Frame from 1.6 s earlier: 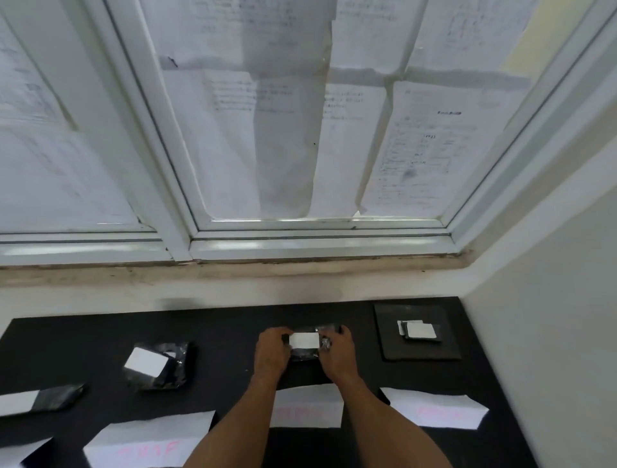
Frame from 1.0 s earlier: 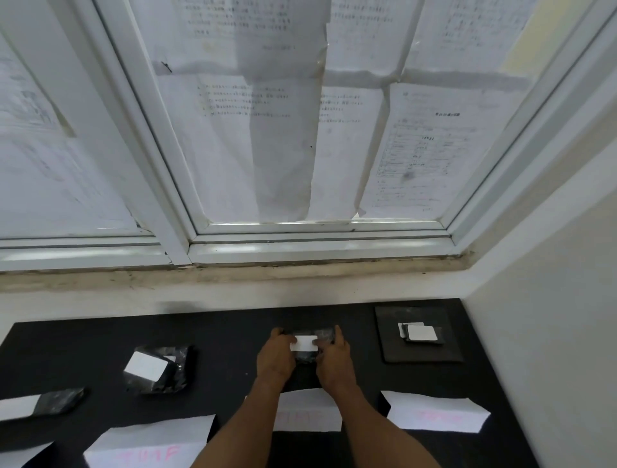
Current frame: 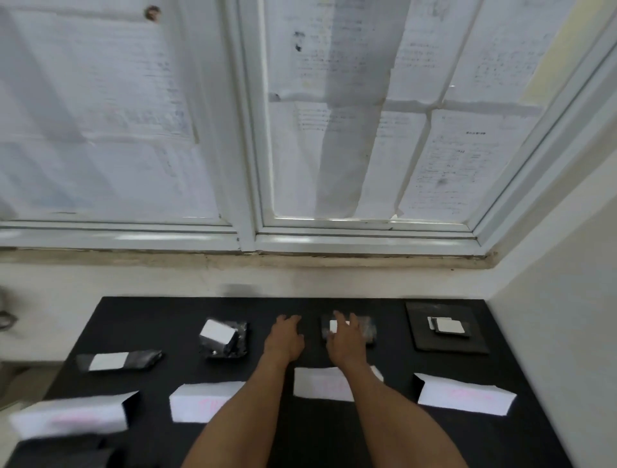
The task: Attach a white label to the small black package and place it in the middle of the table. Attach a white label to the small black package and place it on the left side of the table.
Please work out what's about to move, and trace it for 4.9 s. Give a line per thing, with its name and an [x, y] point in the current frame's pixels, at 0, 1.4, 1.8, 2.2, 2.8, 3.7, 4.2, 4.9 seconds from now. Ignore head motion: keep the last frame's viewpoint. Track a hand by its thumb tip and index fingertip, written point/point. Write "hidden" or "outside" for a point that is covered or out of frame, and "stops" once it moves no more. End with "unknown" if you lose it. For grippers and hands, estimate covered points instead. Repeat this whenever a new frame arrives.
black rectangular package with white label: hidden outside outside [127, 453] [92, 442] [166, 376] [175, 333] [209, 334]
small chunky black package with white label: [219, 335] [219, 335] [219, 335] [219, 335] [219, 335] [219, 335] [212, 335] [244, 318]
left hand: [301, 335]/[298, 315] outside outside outside/[66, 452] outside/[30, 458] [115, 396]/[118, 376] [139, 335]/[140, 325] [180, 327]/[181, 321]
right hand: [329, 330]/[337, 310] outside outside outside/[137, 442] outside/[67, 452] [186, 385]/[187, 368] [206, 367]/[218, 314] [238, 344]/[251, 297]

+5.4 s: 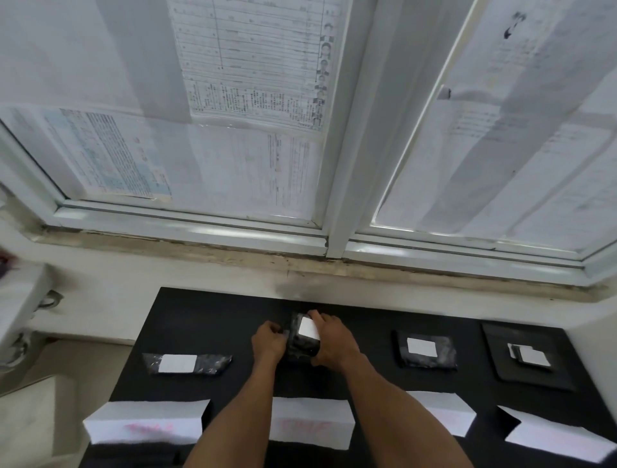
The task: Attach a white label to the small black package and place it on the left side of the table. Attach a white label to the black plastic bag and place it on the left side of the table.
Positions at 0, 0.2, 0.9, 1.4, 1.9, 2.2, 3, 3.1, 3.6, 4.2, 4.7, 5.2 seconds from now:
black rectangular package with white label: [290, 345] [288, 349] [290, 351] [306, 344] stops
flat glossy black plastic bag with white label: hidden hidden hidden hidden outside outside outside outside outside [125, 347] [146, 334] [173, 336]
long narrow black package with white label: [186, 364] [186, 364] [186, 364] [186, 364] [186, 364] [186, 364] [186, 364] [186, 364] hidden hidden [209, 356] [188, 335]
left hand: [278, 335]/[281, 330] [276, 327]/[281, 329] [277, 318]/[277, 326] [194, 371]/[195, 380] outside outside outside outside outside/[42, 439] [86, 356]/[89, 335] [104, 341]/[110, 324] [138, 335]/[144, 323]
right hand: [310, 363]/[310, 311] [307, 361]/[305, 311] [303, 362]/[299, 306] [222, 401]/[249, 344] outside outside outside outside [165, 437]/[166, 445] [188, 379]/[191, 351] [215, 370]/[221, 354] [196, 350]/[205, 328]

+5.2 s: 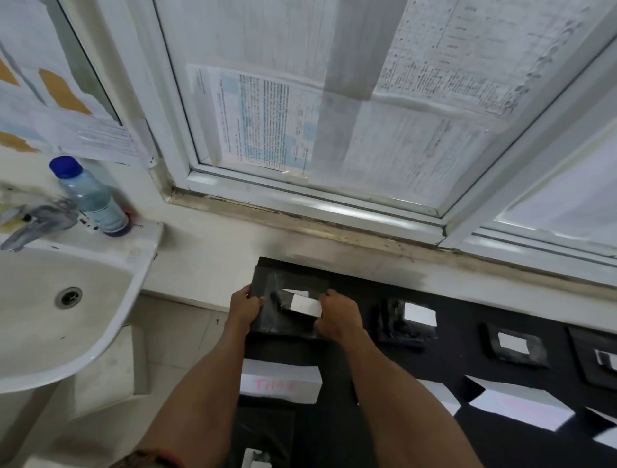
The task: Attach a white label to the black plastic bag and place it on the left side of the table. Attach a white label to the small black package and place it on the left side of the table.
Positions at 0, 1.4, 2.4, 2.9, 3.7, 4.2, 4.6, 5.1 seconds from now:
flat glossy black plastic bag with white label: [285, 304] [299, 318] stops
tiny black package with white label: [260, 462] [260, 462] outside outside [295, 365] [304, 296] [301, 291] [301, 291]
left hand: [261, 300]/[261, 289] [243, 436]/[241, 415] outside outside [278, 395]/[275, 384] [289, 299]/[294, 291] [285, 289]/[291, 284] [284, 290]/[291, 277]
right hand: [317, 320]/[321, 301] [275, 463]/[283, 428] outside outside [300, 391]/[299, 374] [321, 305]/[317, 296] [317, 294]/[314, 291] [319, 296]/[315, 288]

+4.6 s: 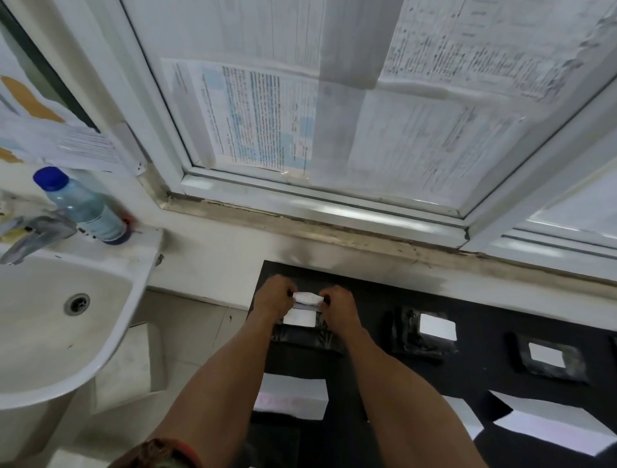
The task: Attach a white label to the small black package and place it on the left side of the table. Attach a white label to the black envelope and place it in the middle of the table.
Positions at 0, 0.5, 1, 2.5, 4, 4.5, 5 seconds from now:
flat black envelope with white label: [271, 450] [271, 450] [271, 450] outside [575, 396] [526, 348] [475, 329]
left hand: [289, 298]/[296, 293] [287, 300]/[295, 285] [269, 345]/[269, 323] outside outside [601, 405]/[569, 391] [527, 366]/[499, 356]
right hand: [324, 303]/[320, 299] [325, 306]/[322, 296] [320, 350]/[318, 331] outside outside outside [615, 406]/[599, 355]

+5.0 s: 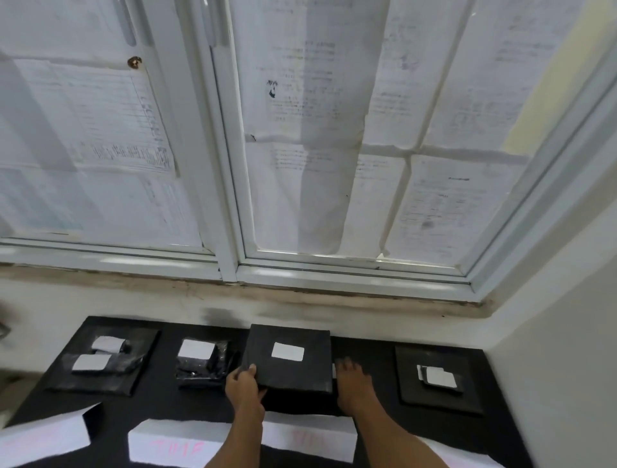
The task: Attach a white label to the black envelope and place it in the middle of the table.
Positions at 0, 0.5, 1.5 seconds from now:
small black plastic-wrapped package with white label: hidden [344, 375] [320, 373]
flat black envelope with white label: [287, 358] [288, 362] [314, 372]
left hand: [255, 371]/[244, 367] [259, 371]/[250, 368] [293, 354]/[291, 362]
right hand: [345, 400]/[339, 356] [356, 391]/[360, 370] [334, 380]/[336, 347]

